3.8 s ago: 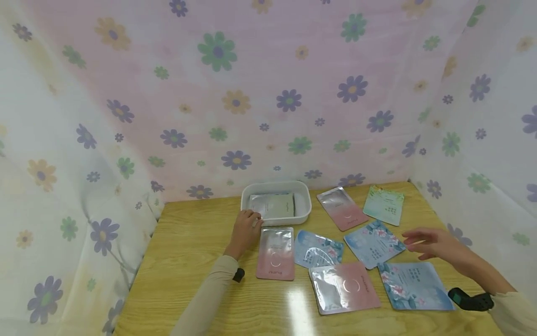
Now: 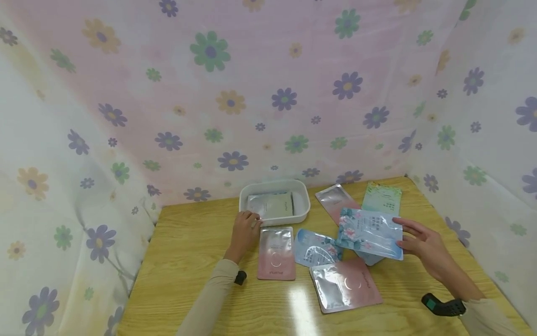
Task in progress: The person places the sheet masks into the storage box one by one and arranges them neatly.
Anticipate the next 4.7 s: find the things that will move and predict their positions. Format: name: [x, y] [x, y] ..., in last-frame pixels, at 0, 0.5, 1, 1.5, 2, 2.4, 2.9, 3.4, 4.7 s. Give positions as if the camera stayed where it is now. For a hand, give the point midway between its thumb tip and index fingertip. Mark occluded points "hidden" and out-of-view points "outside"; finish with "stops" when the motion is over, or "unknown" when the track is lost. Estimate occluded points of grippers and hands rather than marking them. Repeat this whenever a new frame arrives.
blue floral sheet mask packet: [370, 233] [357, 224] [340, 215] [321, 206] [300, 199] [287, 197] [267, 201] stops
right hand: [401, 231] [386, 221] [368, 211] [348, 202] [326, 196] [310, 192] [289, 194] [290, 200] [333, 203]

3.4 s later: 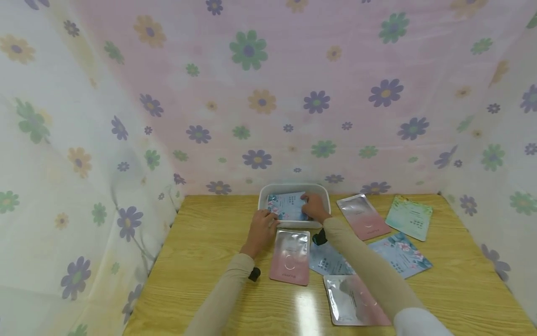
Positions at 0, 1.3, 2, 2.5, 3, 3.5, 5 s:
blue floral sheet mask packet: [399, 256] [399, 256] [399, 256] [399, 256] [400, 258] [408, 268] [409, 252]
right hand: [310, 204] [356, 212] [389, 226] [415, 243] [418, 253] [429, 255] [432, 246]

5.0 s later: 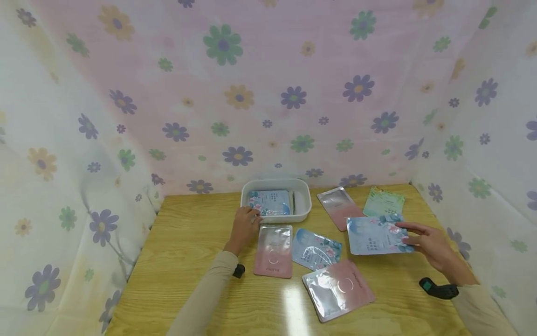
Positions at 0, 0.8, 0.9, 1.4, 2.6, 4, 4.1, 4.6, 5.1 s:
blue floral sheet mask packet: [379, 235] [354, 227] [349, 227] [330, 214] [281, 199] [272, 203] stops
right hand: [403, 232] [379, 222] [374, 221] [356, 210] [304, 194] [295, 198] [297, 197] [316, 195] [341, 201]

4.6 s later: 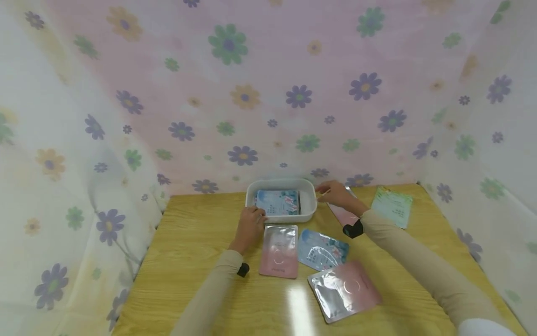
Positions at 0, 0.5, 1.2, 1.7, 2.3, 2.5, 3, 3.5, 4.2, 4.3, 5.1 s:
pink and silver sheet mask packet: [347, 208] [347, 208] [347, 208] [347, 208] [348, 210] [349, 212] [350, 213] [352, 212] [358, 201] [357, 200] [332, 194]
right hand: [322, 196] [347, 201] [367, 217] [371, 223] [363, 222] [363, 224] [370, 219] [375, 212] [385, 205] [384, 204] [361, 195]

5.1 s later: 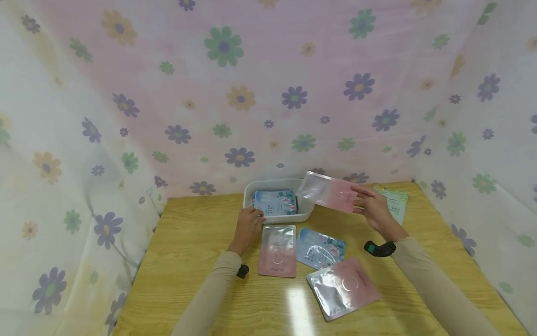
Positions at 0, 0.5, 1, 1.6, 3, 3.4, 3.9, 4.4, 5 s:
pink and silver sheet mask packet: [328, 192] [310, 192] [291, 193] [276, 199] stops
right hand: [357, 193] [339, 192] [319, 190] [300, 194] [323, 195] [346, 194] [370, 195] [385, 192] [388, 193]

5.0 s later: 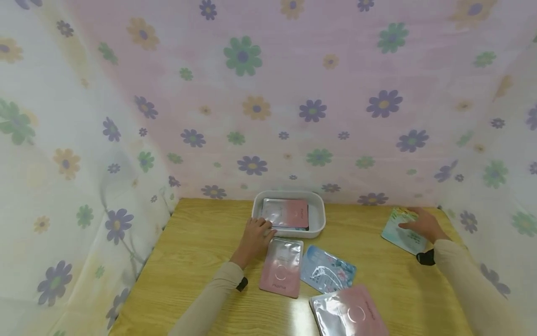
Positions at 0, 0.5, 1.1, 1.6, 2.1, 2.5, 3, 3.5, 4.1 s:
green sheet mask packet: [405, 231] [404, 230] [402, 239] [402, 244] [401, 249] [392, 245] [376, 246] [360, 242] [342, 231]
right hand: [409, 216] [413, 224] [421, 236] unknown

